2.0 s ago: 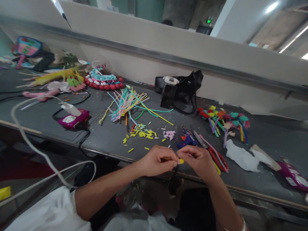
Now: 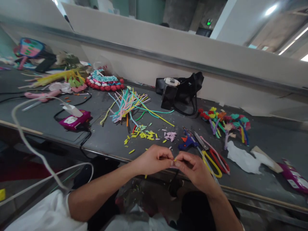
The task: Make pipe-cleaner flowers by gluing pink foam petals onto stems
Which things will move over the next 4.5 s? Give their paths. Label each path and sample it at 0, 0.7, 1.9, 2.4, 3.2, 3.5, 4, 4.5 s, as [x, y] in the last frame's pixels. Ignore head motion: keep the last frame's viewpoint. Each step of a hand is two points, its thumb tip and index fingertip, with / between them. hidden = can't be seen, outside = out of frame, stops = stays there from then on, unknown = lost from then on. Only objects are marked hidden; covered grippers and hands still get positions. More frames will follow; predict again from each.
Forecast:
yellow pipe cleaner: [146, 176] [152, 175] [172, 157] [166, 163] [155, 175] [165, 168] [180, 156] [180, 158]
pink pipe cleaner: hidden hidden [178, 173] [188, 178] [181, 141] [194, 145] [177, 138] [176, 160]
left hand: [176, 165]/[172, 167] [174, 166]/[173, 167] [174, 160]/[176, 159] [176, 161]/[176, 163] [175, 156]/[171, 160] [173, 154]/[175, 153] [175, 155]/[178, 158] [179, 157]/[176, 162]
right hand: [175, 162]/[176, 169] [176, 163]/[177, 169] [178, 156]/[177, 163] [177, 158]/[179, 165] [177, 159]/[176, 163] [180, 155]/[179, 159] [182, 157]/[182, 162] [182, 160]/[181, 163]

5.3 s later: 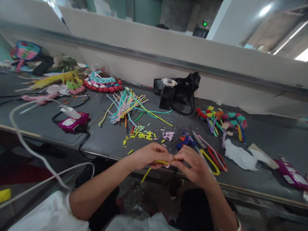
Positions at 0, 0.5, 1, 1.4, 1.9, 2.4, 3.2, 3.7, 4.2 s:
yellow pipe cleaner: [152, 167] [156, 170] [163, 166] [169, 164] [170, 170] [189, 138] [185, 131] [183, 128] [173, 112]
pink pipe cleaner: [171, 160] [167, 155] [171, 151] [172, 153] [173, 161] [179, 125] [176, 125] [175, 122] [169, 112]
scissors with red and yellow handles: [207, 153] [207, 153] [207, 153] [207, 153] [207, 153] [206, 155] [218, 147] [221, 147] [217, 158]
left hand: [175, 159]/[169, 165] [166, 148]/[167, 151] [169, 146]/[169, 147] [174, 153]/[169, 156] [172, 163]/[168, 166] [166, 139]/[165, 141] [167, 135]/[167, 135] [165, 130]/[164, 129] [165, 130]/[162, 128]
right hand: [173, 162]/[173, 164] [181, 149]/[179, 146] [172, 153]/[170, 151] [176, 157]/[173, 158] [178, 161]/[176, 162] [214, 156]/[211, 152] [218, 152]/[217, 151] [212, 150]/[217, 139] [206, 153]/[214, 142]

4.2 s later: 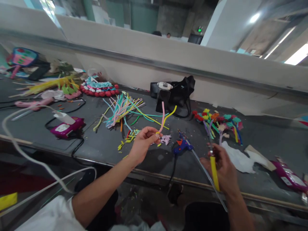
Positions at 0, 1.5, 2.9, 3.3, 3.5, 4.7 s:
yellow pipe cleaner: [168, 116] [170, 120] [172, 147] [183, 157] [184, 159] [192, 192]
pink pipe cleaner: [163, 116] [159, 114] [150, 134] stops
scissors with red and yellow handles: [213, 162] [178, 155] [210, 155] stops
left hand: [160, 135]/[157, 132] [165, 141]/[161, 139] [165, 150]/[172, 149] [167, 152]/[173, 152] [167, 153]/[174, 154] [165, 161]/[168, 162]
right hand: [202, 157]/[209, 145] [169, 157]/[173, 148] [176, 152]/[171, 144] [175, 153]/[171, 152] [175, 154]/[172, 155] [173, 162]/[173, 167]

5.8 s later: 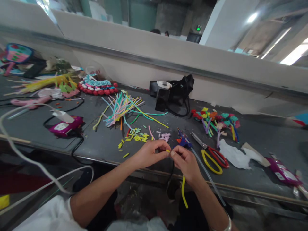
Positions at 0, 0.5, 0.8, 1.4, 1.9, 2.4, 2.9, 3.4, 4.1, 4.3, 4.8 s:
yellow pipe cleaner: [183, 183] [187, 182] [193, 181] [180, 167] [155, 166] [146, 165] [148, 165] [144, 161] [141, 164] stops
scissors with red and yellow handles: [209, 151] [209, 151] [209, 151] [209, 151] [207, 151] [206, 151] [219, 147] [189, 159] [181, 161] stops
left hand: [171, 154]/[170, 153] [171, 151]/[169, 151] [172, 150]/[172, 150] [172, 147]/[171, 146] [170, 141]/[173, 142] [167, 141]/[170, 143] [168, 144]/[169, 143] [165, 140]/[165, 144] [165, 142]/[163, 146] stops
right hand: [170, 152]/[173, 159] [170, 153]/[168, 156] [175, 154]/[174, 157] [177, 152]/[174, 155] [211, 153]/[212, 149] [208, 156]/[210, 149] [212, 148]/[218, 142] [190, 160]/[185, 147] [185, 166]/[179, 150] [184, 166]/[178, 151] [186, 165]/[181, 149]

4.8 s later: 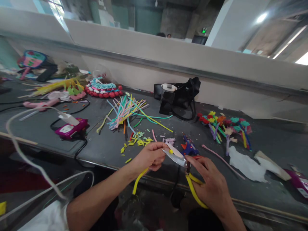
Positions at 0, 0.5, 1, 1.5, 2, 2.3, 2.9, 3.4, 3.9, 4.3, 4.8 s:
yellow pipe cleaner: [145, 171] [145, 172] [145, 172] [145, 172] [144, 170] [144, 170] [143, 170] [143, 170] [145, 169] [148, 164] [149, 163]
scissors with red and yellow handles: [189, 170] [189, 170] [189, 170] [189, 170] [189, 170] [189, 170] [189, 171] [189, 172] [189, 172] [213, 143] [204, 139]
left hand: [171, 150]/[166, 153] [172, 150]/[167, 154] [172, 151]/[166, 154] [171, 151]/[166, 154] [169, 149]/[166, 152] [168, 151]/[166, 153] [168, 151]/[165, 153] [170, 155]/[163, 157] [170, 155]/[165, 156] [167, 144]/[165, 147] [167, 142]/[168, 144]
right hand: [193, 174]/[187, 157] [193, 174]/[187, 157] [194, 175]/[186, 157] [195, 175]/[186, 158] [194, 174]/[186, 157] [195, 175]/[186, 158] [194, 175]/[185, 157] [193, 176]/[184, 159] [192, 175]/[184, 160] [210, 146]/[211, 137] [209, 140]/[209, 133]

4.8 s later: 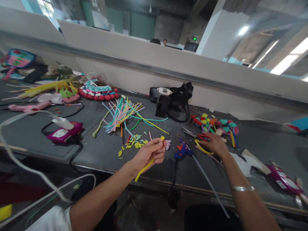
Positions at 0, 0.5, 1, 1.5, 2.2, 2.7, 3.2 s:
yellow pipe cleaner: [148, 164] [155, 161] [161, 164] [159, 166] [149, 157] [154, 157] [162, 154]
long pink pipe cleaner: [216, 160] [212, 170] [173, 164] [162, 166] [147, 155] [152, 154] [160, 154]
left hand: [165, 143]/[166, 146] [162, 142]/[167, 144] [167, 145]/[171, 143] [164, 145]/[167, 146] [145, 134]/[145, 135] [146, 133]/[148, 135] [147, 132]/[152, 135]
right hand: [203, 141]/[202, 134] [210, 160]/[207, 156] [172, 157]/[167, 155] [160, 155]/[159, 151] [151, 163]/[148, 170] [157, 163]/[156, 169] [170, 161]/[168, 167]

